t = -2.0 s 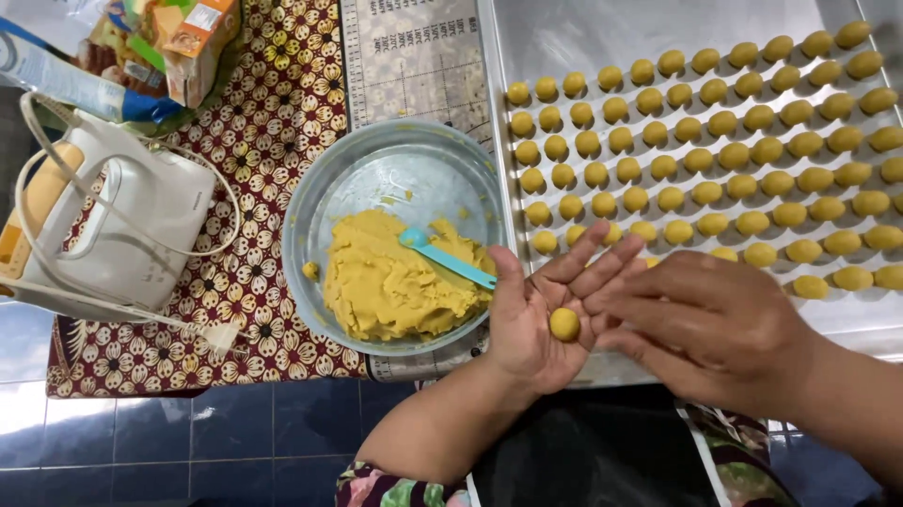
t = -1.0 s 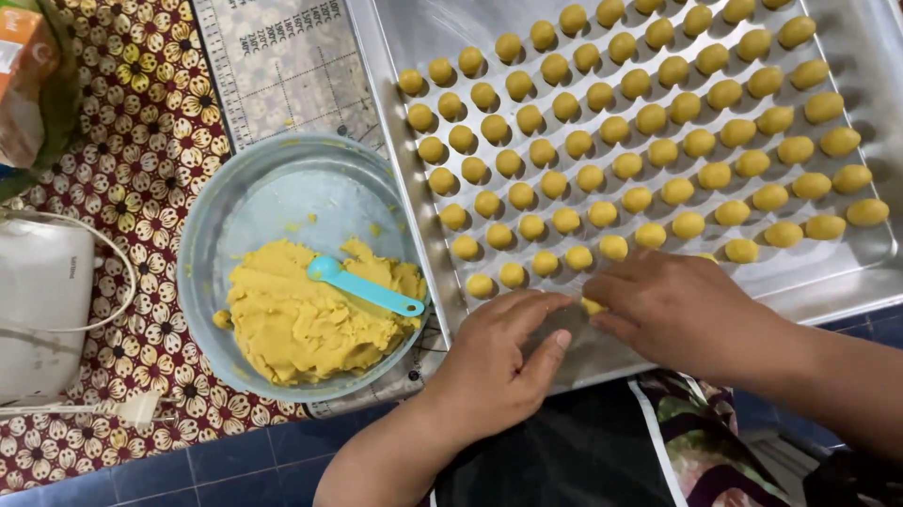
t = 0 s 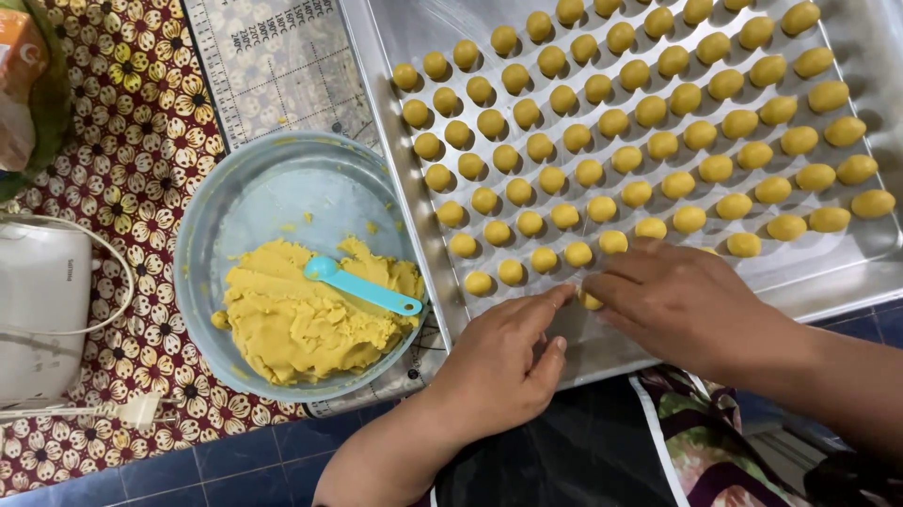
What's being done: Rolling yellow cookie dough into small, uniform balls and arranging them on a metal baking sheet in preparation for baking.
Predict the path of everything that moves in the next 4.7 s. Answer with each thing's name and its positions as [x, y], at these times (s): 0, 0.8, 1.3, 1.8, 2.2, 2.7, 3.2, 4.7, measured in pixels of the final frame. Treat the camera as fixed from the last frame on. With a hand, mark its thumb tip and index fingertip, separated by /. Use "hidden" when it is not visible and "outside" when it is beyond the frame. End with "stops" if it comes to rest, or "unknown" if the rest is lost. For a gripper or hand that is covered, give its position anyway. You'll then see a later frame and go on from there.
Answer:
yellow dough ball: hidden hidden [500, 311] [449, 347] [459, 330] [472, 307] [474, 327] hidden
left hand: [559, 344]/[570, 289] [483, 324]/[479, 270] [446, 341]/[451, 266] [425, 285]/[495, 235] [372, 290]/[467, 231] [514, 358]/[463, 277] [458, 325]/[465, 298] [371, 280]/[477, 223]
right hand: [597, 307]/[589, 286] [515, 351]/[514, 330] [534, 318]/[498, 293] [470, 363]/[461, 364] [501, 363]/[453, 357] [521, 289]/[487, 257] [517, 311]/[491, 289] [445, 380]/[391, 264]

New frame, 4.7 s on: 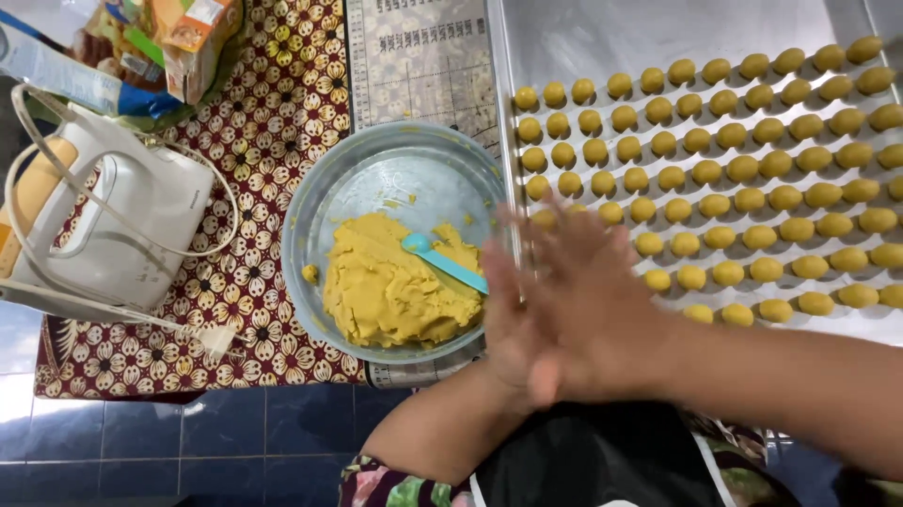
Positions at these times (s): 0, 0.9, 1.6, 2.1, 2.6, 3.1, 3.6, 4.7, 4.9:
left hand: [478, 260]/[588, 229] [454, 287]/[547, 231] [473, 288]/[545, 262] [463, 278]/[573, 219] [464, 273]/[563, 211] [471, 293]/[556, 214] [467, 298]/[549, 236] [460, 329]/[513, 253] [465, 280]/[558, 218]
right hand: [564, 347]/[514, 244] [532, 415]/[494, 305] [524, 477]/[478, 350] [536, 369]/[548, 224] [536, 443]/[523, 282] [522, 489]/[465, 381] [532, 444]/[487, 316] [520, 460]/[468, 320] [532, 451]/[499, 340]

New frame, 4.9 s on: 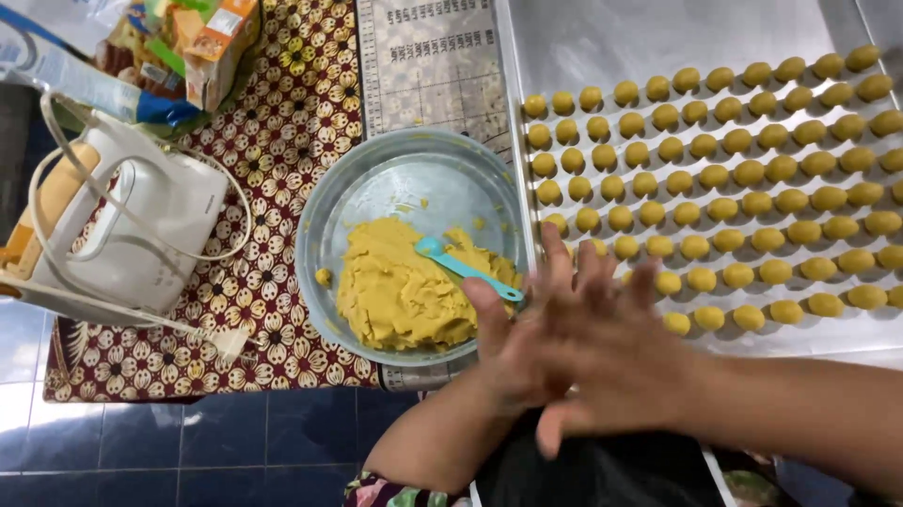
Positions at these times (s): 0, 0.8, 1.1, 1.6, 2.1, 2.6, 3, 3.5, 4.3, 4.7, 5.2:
yellow dough ball: hidden [565, 330] [569, 326] [578, 317] [575, 326] [572, 334] [661, 312] [637, 333] stops
turquoise measuring spoon: [466, 270] [466, 270] [466, 270] [466, 270] [466, 270] [466, 270] [466, 270] [466, 270] [466, 270] [463, 269] [439, 233]
left hand: [471, 284]/[561, 223] [479, 265]/[596, 231] [449, 274]/[550, 219] [462, 287]/[558, 213] [488, 257]/[560, 199] [489, 260]/[592, 220] [535, 280]/[599, 240] [587, 298]/[601, 278] [497, 307]/[505, 277] [447, 320]/[421, 299] [453, 330]/[424, 302]
right hand: [540, 453]/[506, 342] [554, 378]/[537, 236] [538, 449]/[478, 303] [553, 357]/[543, 209] [533, 377]/[510, 237] [597, 359]/[561, 315] [664, 340]/[646, 294] [638, 348]/[639, 329] [640, 349]/[626, 310] [517, 309]/[504, 290] [467, 248]/[464, 236]

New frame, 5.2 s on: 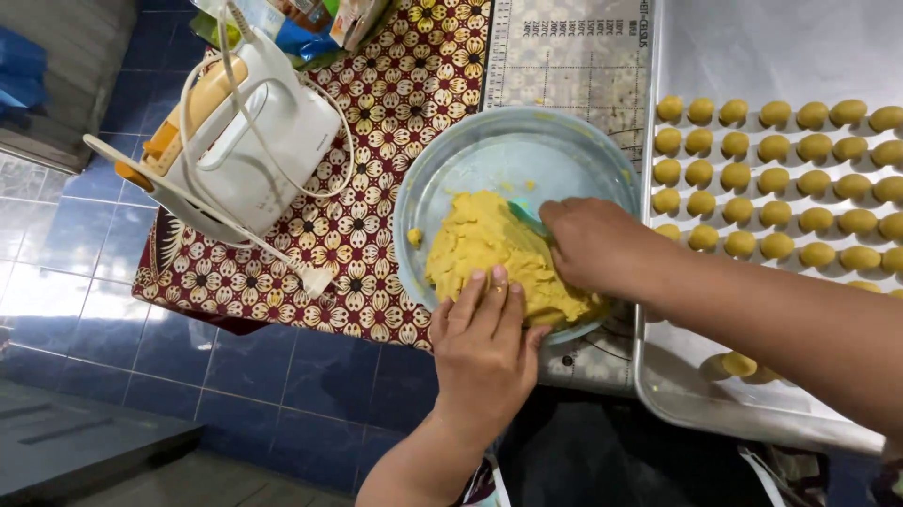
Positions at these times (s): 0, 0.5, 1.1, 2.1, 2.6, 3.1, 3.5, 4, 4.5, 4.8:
turquoise measuring spoon: [535, 223] [548, 249] [566, 291] [555, 237] [598, 304] [634, 320] [622, 321] [649, 268] [642, 300] [626, 293]
small scoop of yellow dough: hidden hidden hidden hidden hidden [599, 318] [592, 306] [584, 295] [575, 283] [575, 287]
left hand: [544, 321]/[520, 287] [553, 311]/[523, 285] [550, 292]/[524, 285] [545, 296]/[531, 270] [551, 295]/[529, 273] [631, 327]/[621, 291] [602, 312]/[608, 261] [580, 287]/[586, 263] [621, 288]/[601, 256] [605, 273]/[608, 244]
right hand: [561, 244]/[557, 231] [594, 271]/[581, 263] [606, 323]/[596, 309] [607, 258]/[586, 246] [631, 312]/[609, 306] [642, 335]/[622, 332] [635, 343]/[624, 323] [661, 292]/[650, 276] [651, 317]/[639, 303] [639, 316]/[642, 307]

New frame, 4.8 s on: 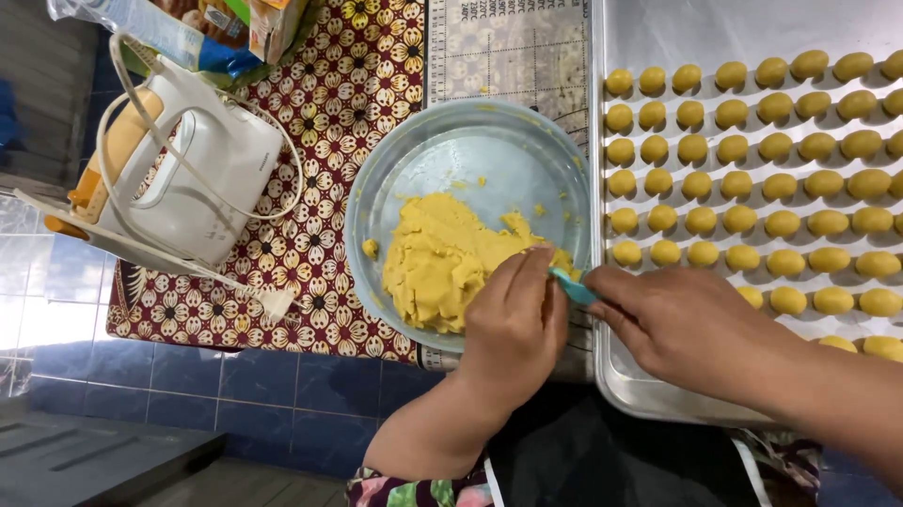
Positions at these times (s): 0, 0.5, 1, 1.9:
turquoise measuring spoon: [578, 292] [621, 249] stops
left hand: [549, 277]/[547, 248] [520, 293]/[515, 296] [524, 312]/[543, 289] [530, 309]/[532, 312]
right hand: [595, 313]/[600, 302] [636, 265]/[631, 263] [631, 258]/[632, 271] [628, 263]/[631, 270]

